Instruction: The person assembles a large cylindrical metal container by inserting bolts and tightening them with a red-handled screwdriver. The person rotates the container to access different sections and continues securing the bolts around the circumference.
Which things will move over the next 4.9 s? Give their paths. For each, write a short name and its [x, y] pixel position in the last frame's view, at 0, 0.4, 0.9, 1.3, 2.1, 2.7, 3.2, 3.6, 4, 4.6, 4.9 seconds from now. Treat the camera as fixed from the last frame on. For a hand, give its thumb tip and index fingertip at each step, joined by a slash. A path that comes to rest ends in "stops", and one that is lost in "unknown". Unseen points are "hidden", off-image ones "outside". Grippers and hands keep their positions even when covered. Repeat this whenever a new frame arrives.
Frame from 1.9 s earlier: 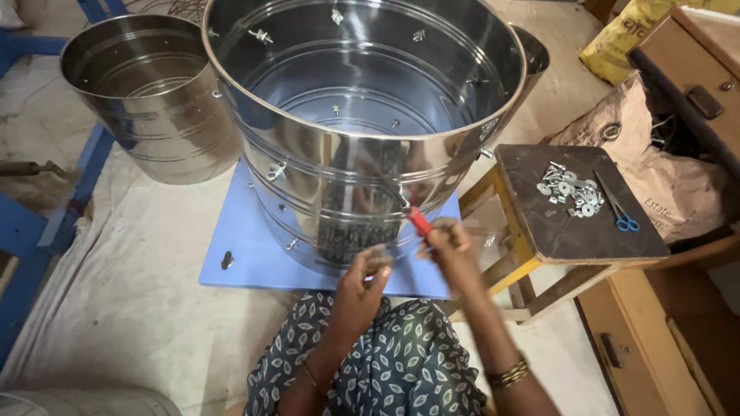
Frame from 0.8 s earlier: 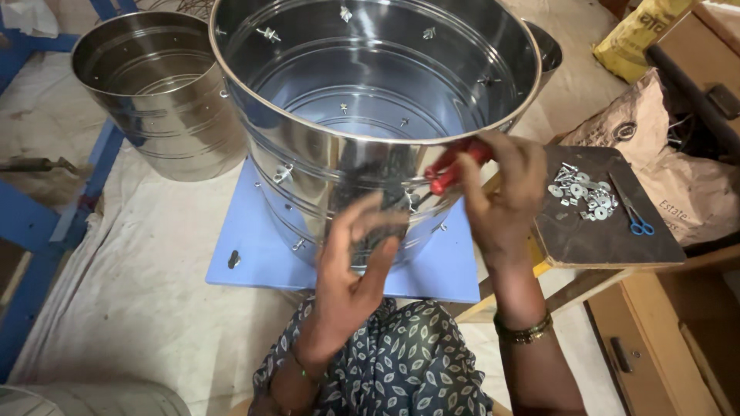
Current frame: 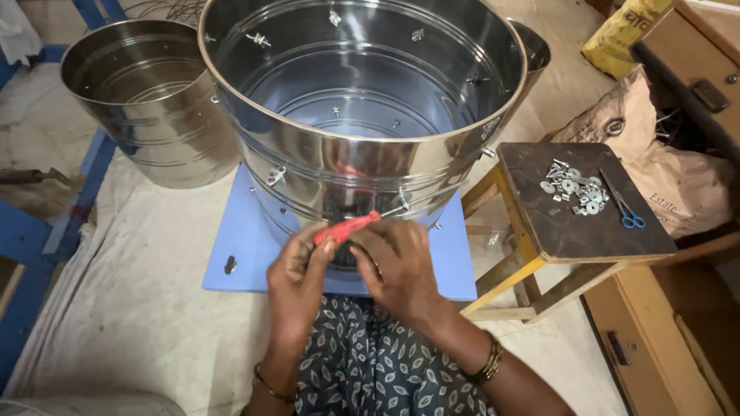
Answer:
red-handled screwdriver: [365, 221] [398, 218] [432, 215] [400, 214] [376, 227] [391, 187] [466, 142] [453, 142] [372, 141] [523, 219] [504, 174]
small dark metal tool: hidden hidden [364, 260] [407, 249] [438, 175] [415, 222] [414, 248] [409, 246] [398, 240] hidden hidden
steel eye bolt: [404, 202] [404, 202] [404, 203] [398, 196] [401, 201] [400, 203] [363, 200] [331, 197] [301, 195] stops
left hand: [330, 243]/[327, 221] [362, 216]/[363, 188] [368, 268]/[369, 253] [397, 250]/[396, 239] [344, 259]/[340, 244] [382, 170]/[369, 139] [459, 156]/[461, 126] [458, 149]/[449, 127] [342, 106]/[307, 70] [464, 257]/[451, 229] [438, 145]/[421, 120]
right hand: [356, 253]/[354, 232] [402, 167]/[402, 138] [457, 224]/[464, 218] [398, 266]/[398, 241] [443, 196]/[427, 182] [411, 228]/[413, 213] [395, 237]/[393, 233] [394, 240]/[391, 228] [390, 253]/[389, 232] [518, 197]/[510, 190] [498, 153]/[488, 159]

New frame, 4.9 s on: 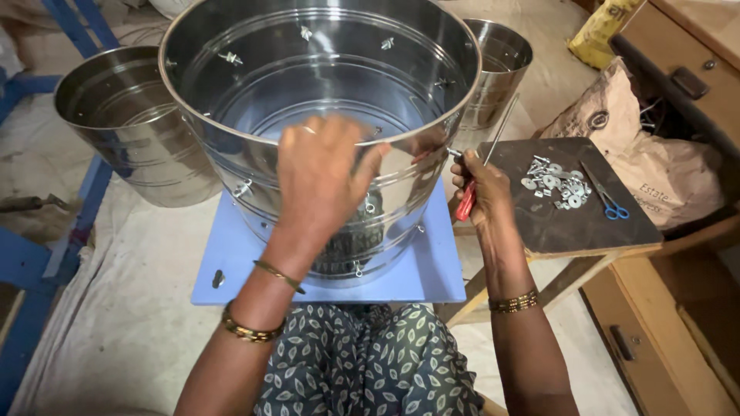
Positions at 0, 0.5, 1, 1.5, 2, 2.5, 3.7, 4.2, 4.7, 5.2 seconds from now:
red-handled screwdriver: [478, 173] [478, 176] [524, 193] [552, 212] [502, 195] [492, 181] [345, 254] [446, 170] [374, 245] [369, 175]
large steel cylindrical container: [321, 134] [319, 132] [311, 134] [313, 146] [306, 148] [300, 150] [314, 141] stops
steel eye bolt: [453, 153] [454, 153] [392, 205] [392, 205] [392, 205] [392, 205] [403, 202] stops
left hand: [389, 151]/[369, 129] [406, 158]/[372, 145] [265, 120]/[246, 149] [264, 137]/[236, 157] [266, 141]/[234, 160] [266, 146]/[232, 162] [322, 276]/[308, 256] [351, 255]/[328, 214] [355, 273]/[355, 256] [362, 205]/[352, 169]
right hand: [469, 153]/[462, 159] [466, 158]/[462, 163] [518, 192]/[512, 188] [578, 231]/[571, 195] [562, 200]/[516, 169] [538, 198]/[479, 163] [351, 279]/[345, 262] [450, 161]/[477, 131] [370, 260]/[362, 263] [373, 189]/[378, 155]

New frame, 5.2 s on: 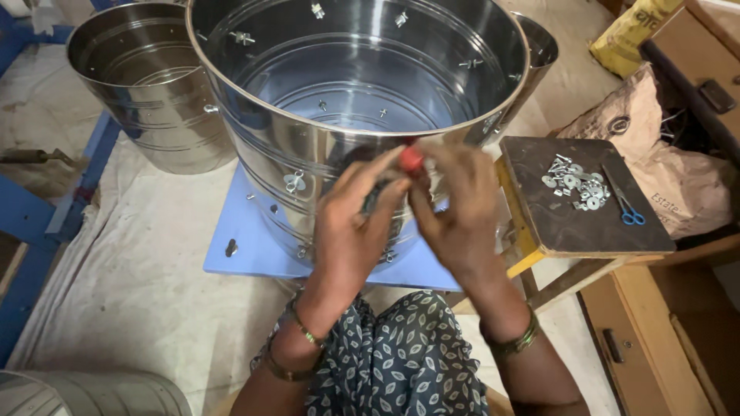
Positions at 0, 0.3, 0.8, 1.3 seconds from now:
red-handled screwdriver: [412, 162] [484, 172] [397, 228] [407, 159]
left hand: [401, 192]/[396, 154] [395, 240]/[397, 226] [357, 253]/[373, 247] [397, 185]/[390, 152]
right hand: [411, 177]/[424, 143] [501, 160]/[527, 138] [377, 258]/[376, 252] [405, 179]/[423, 152]

